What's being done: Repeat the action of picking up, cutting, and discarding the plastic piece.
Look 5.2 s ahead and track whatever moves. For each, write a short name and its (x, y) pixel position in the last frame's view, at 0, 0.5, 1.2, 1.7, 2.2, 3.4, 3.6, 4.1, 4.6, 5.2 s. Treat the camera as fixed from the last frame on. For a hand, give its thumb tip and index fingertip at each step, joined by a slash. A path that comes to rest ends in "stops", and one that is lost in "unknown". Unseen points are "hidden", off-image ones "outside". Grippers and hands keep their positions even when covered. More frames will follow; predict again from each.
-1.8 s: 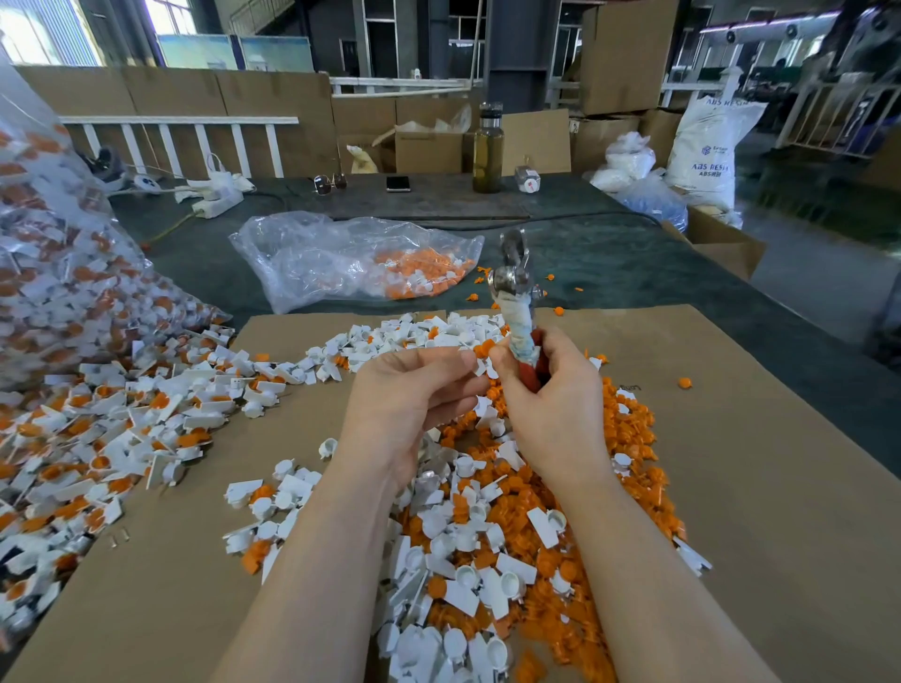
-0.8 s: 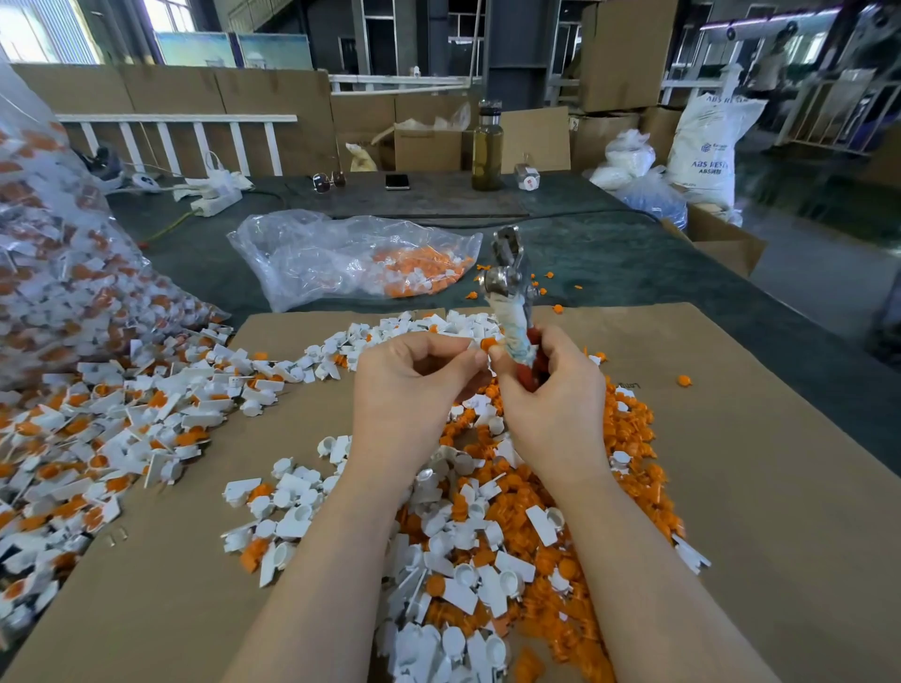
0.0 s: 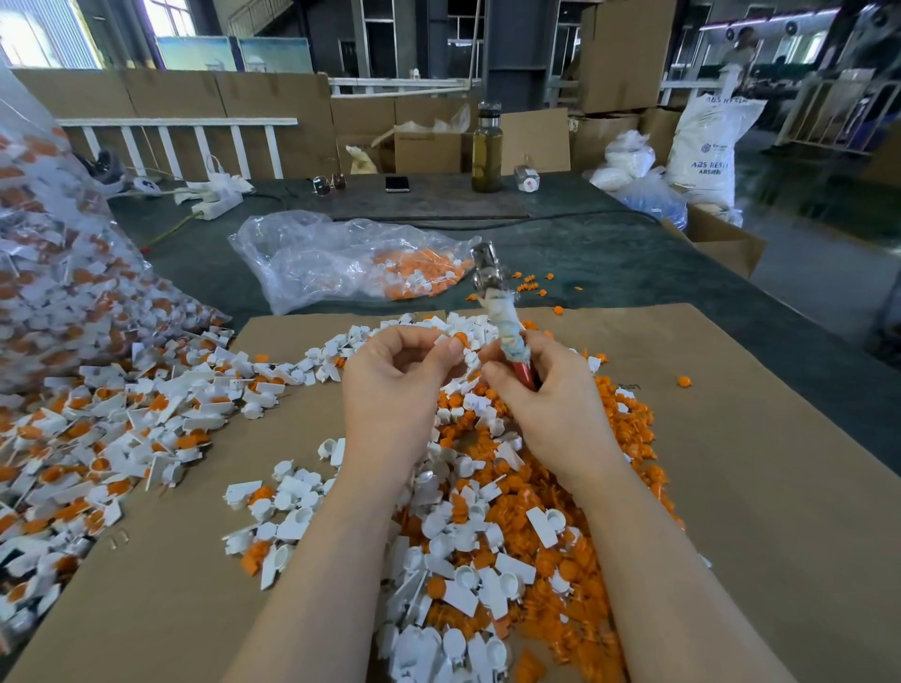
metal pliers with taped red handles: (504, 317) (469, 357) (463, 366) (480, 354) (498, 339) (499, 331) (490, 334) (502, 328) (503, 324) (508, 318)
small orange plastic cap: (460, 339) (421, 326) (417, 328) (256, 351) hidden hidden hidden hidden hidden hidden
small white plastic piece: (452, 338) (411, 325) (407, 325) (251, 361) hidden hidden hidden hidden hidden hidden
left hand: (455, 338)/(448, 340) (412, 327)/(414, 329) (410, 330)/(415, 331) (253, 367)/(258, 356) (232, 350)/(238, 344) (457, 373)/(472, 370) (460, 367)/(473, 368) (403, 400)/(393, 393) (426, 360)/(434, 342) (434, 352)/(452, 350)
right hand: (484, 362)/(479, 349) (461, 412)/(464, 398) (480, 418)/(460, 417) (484, 396)/(480, 397) (504, 384)/(502, 394) (483, 368)/(486, 382) (476, 371)/(479, 378) (487, 364)/(493, 380) (489, 363)/(494, 374) (489, 358)/(489, 355)

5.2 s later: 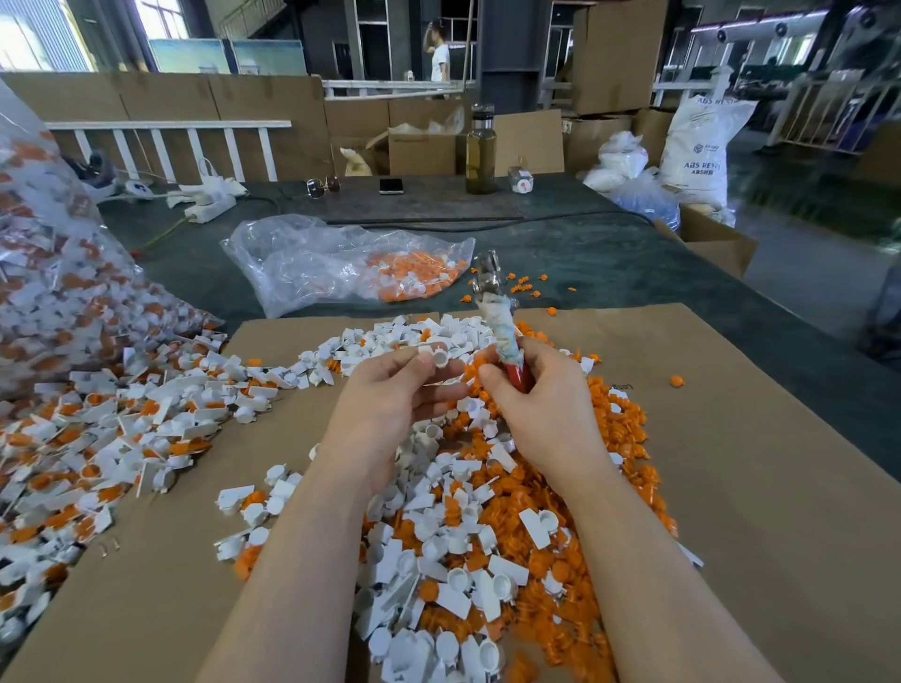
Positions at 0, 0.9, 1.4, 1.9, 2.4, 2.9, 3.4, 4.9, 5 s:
metal pliers with taped red handles: (500, 320) (501, 316) (490, 318) (485, 319) (479, 339) (461, 363) (457, 369) (498, 332) (495, 332)
small orange plastic cap: (474, 368) (476, 353) (475, 353) (463, 357) (432, 338) (413, 330) (412, 332) hidden hidden
small white plastic piece: (438, 359) (462, 356) (463, 354) (451, 353) (419, 339) (400, 332) (399, 329) hidden hidden
left hand: (427, 354)/(445, 352) (467, 362)/(463, 363) (465, 360)/(462, 361) (458, 352)/(451, 359) (425, 340)/(425, 344) (405, 335)/(405, 337) (405, 337)/(406, 337) (424, 373)/(417, 370) (452, 396)/(446, 395)
right hand: (481, 360)/(482, 357) (474, 355)/(492, 351) (473, 358)/(487, 351) (474, 366)/(473, 356) (469, 390)/(470, 380) (457, 418)/(462, 404) (468, 419)/(460, 416) (493, 380)/(492, 381) (493, 381)/(493, 381)

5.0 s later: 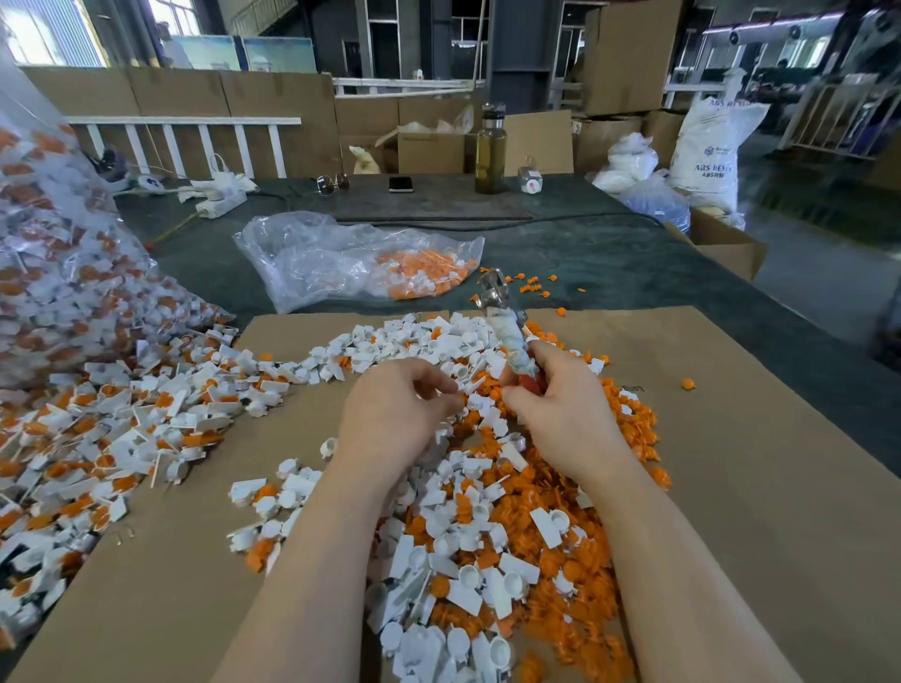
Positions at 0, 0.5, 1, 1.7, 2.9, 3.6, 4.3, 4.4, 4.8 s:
small white plastic piece: hidden hidden hidden hidden (443, 409) (467, 364) (480, 362) stops
left hand: (463, 394)/(457, 393) (463, 423)/(472, 415) (455, 395)/(471, 388) (461, 379)/(456, 363) (455, 407)/(450, 398) (476, 376)/(462, 371) (490, 371)/(486, 369) (483, 368)/(482, 364) (483, 362)/(475, 358)
right hand: (505, 380)/(505, 380) (499, 381)/(501, 384) (496, 384)/(497, 380) (487, 368)/(490, 364) (488, 368)/(499, 366) (483, 365)/(501, 364) (491, 362)/(501, 359) (491, 365)/(498, 367) (495, 364)/(499, 377)

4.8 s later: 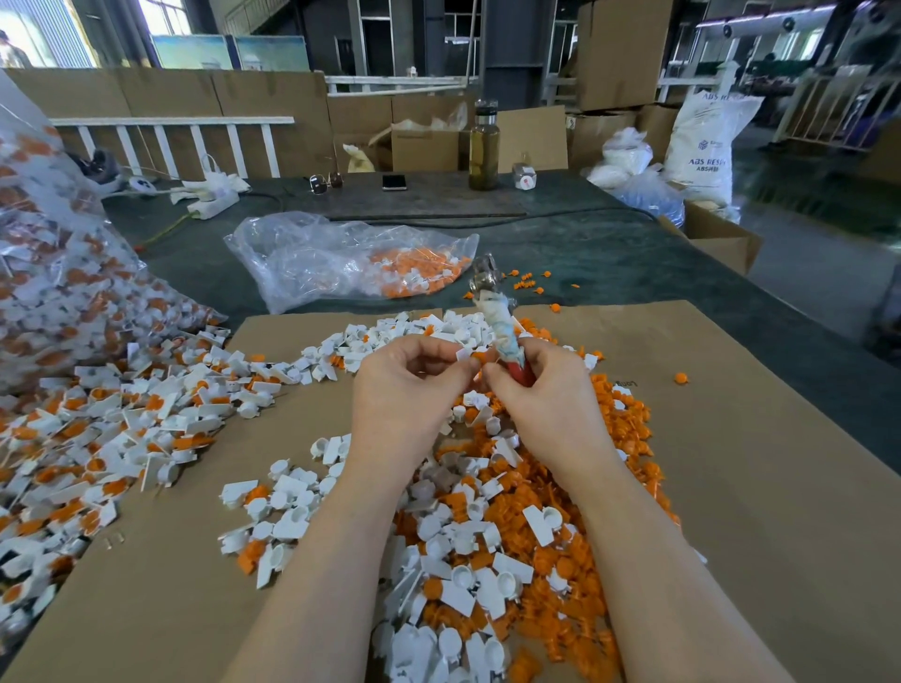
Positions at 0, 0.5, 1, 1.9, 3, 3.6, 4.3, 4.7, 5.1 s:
metal pliers with taped red handles: (498, 318) (500, 321) (491, 327) (462, 367) (478, 352) (492, 343) stops
small orange plastic cap: (480, 359) (476, 359) (443, 339) (415, 330) (252, 361) hidden hidden hidden hidden
small white plastic piece: (466, 355) (465, 354) (429, 338) (402, 329) (263, 365) hidden hidden hidden hidden
left hand: (473, 360)/(465, 356) (472, 354)/(467, 355) (439, 341)/(436, 344) (409, 335)/(415, 334) (260, 363)/(266, 351) (208, 385)/(212, 382) (447, 392)/(449, 379) (453, 407)/(450, 396) (467, 393)/(446, 363)
right hand: (485, 361)/(489, 375) (485, 357)/(488, 373) (480, 378)/(476, 374) (459, 421)/(455, 411) (481, 392)/(481, 391) (490, 381)/(494, 388) (490, 382)/(501, 391) (492, 385)/(498, 396) (484, 373)/(504, 396)

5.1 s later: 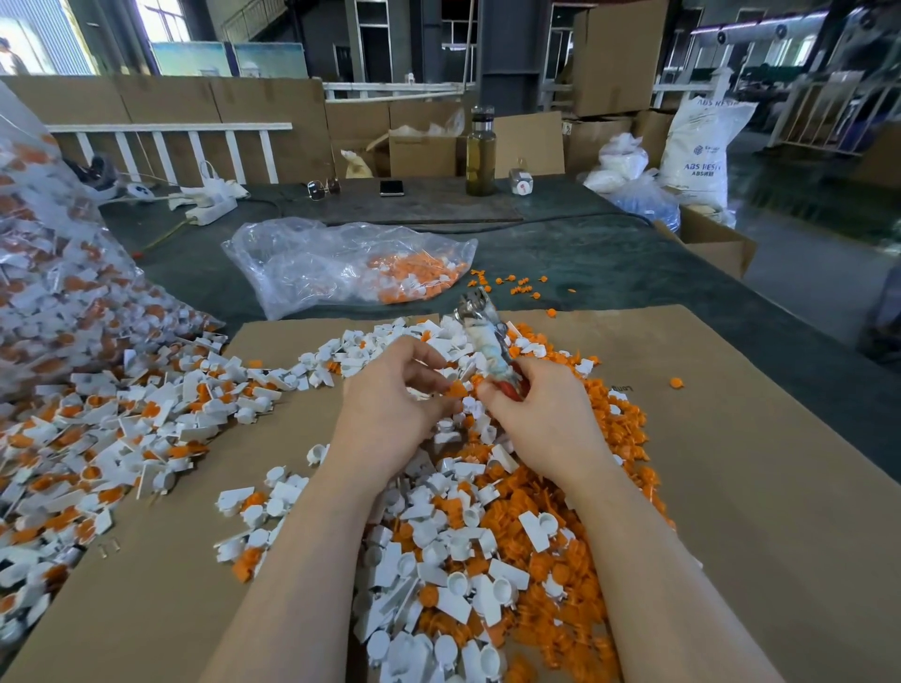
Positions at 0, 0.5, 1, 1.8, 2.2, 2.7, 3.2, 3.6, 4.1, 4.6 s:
metal pliers with taped red handles: (490, 344) (486, 344) (485, 342) (487, 338) (488, 336) (490, 332) (494, 325) (498, 322) (504, 320) (490, 323)
small orange plastic cap: (458, 391) (476, 385) (474, 385) (475, 382) (476, 380) (473, 376) (469, 367) (474, 361) stops
small white plastic piece: hidden hidden (415, 410) (434, 379) (435, 371) (437, 362) (449, 358) (455, 364) stops
left hand: (463, 399)/(443, 369) (444, 415)/(406, 385) (426, 419)/(422, 415) (438, 377)/(443, 369) (436, 367)/(438, 363) (437, 372)/(437, 346) (455, 363)/(448, 347) (465, 376)/(454, 374) (476, 374)/(466, 371) (469, 369)/(459, 367)
right hand: (480, 378)/(500, 402) (475, 378)/(487, 387) (475, 378)/(489, 389) (476, 376)/(492, 388) (477, 374)/(493, 385) (478, 370)/(490, 376) (473, 363)/(484, 361) (476, 361)/(494, 359) (479, 360)/(494, 358) (476, 367)/(482, 367)

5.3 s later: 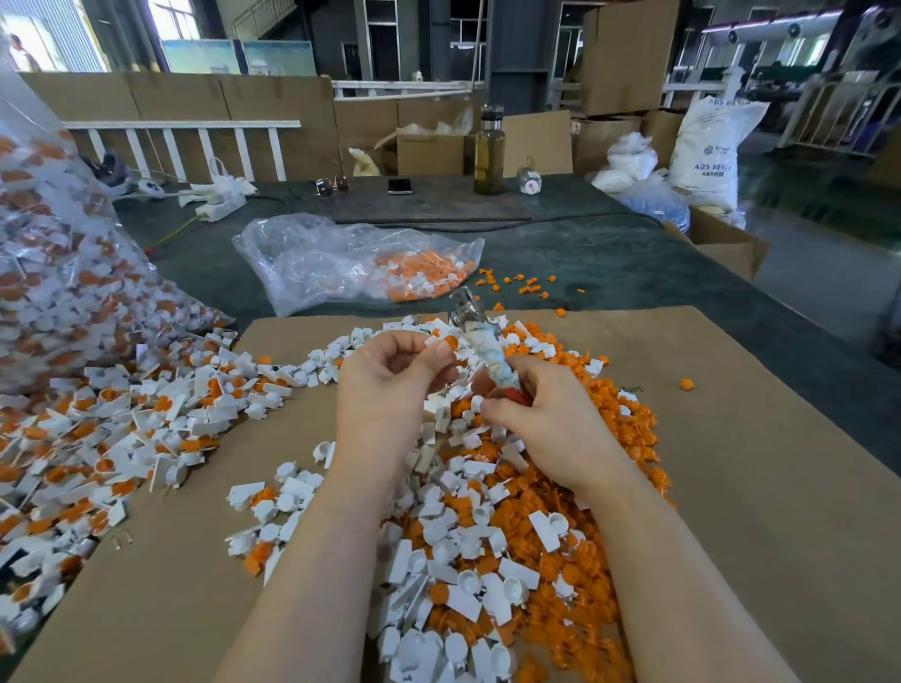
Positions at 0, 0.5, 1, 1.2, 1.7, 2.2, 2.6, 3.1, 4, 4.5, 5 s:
metal pliers with taped red handles: (486, 345) (469, 369) (464, 369) (460, 374) (493, 353) (501, 343) (501, 341) (502, 339) (493, 343) (486, 344) (503, 331)
small orange plastic cap: (450, 342) (428, 332) (424, 334) (414, 331) hidden hidden hidden hidden hidden hidden hidden
small white plastic piece: (438, 341) (415, 331) (411, 332) (402, 332) hidden hidden hidden hidden hidden hidden hidden
left hand: (443, 347)/(441, 350) (422, 337)/(420, 340) (417, 339)/(419, 340) (409, 339)/(409, 339) (220, 381)/(230, 368) (391, 347)/(386, 335) (434, 394)/(443, 380) (447, 410)/(457, 396) (467, 381)/(474, 387) (470, 380)/(475, 382) (447, 377)/(460, 364)
right hand: (481, 397)/(486, 397) (462, 428)/(463, 410) (474, 419)/(468, 424) (472, 418)/(466, 420) (497, 395)/(495, 400) (501, 383)/(506, 396) (501, 382)/(513, 396) (501, 384)/(503, 390) (486, 381)/(488, 377) (475, 381)/(489, 377) (489, 371)/(497, 378)

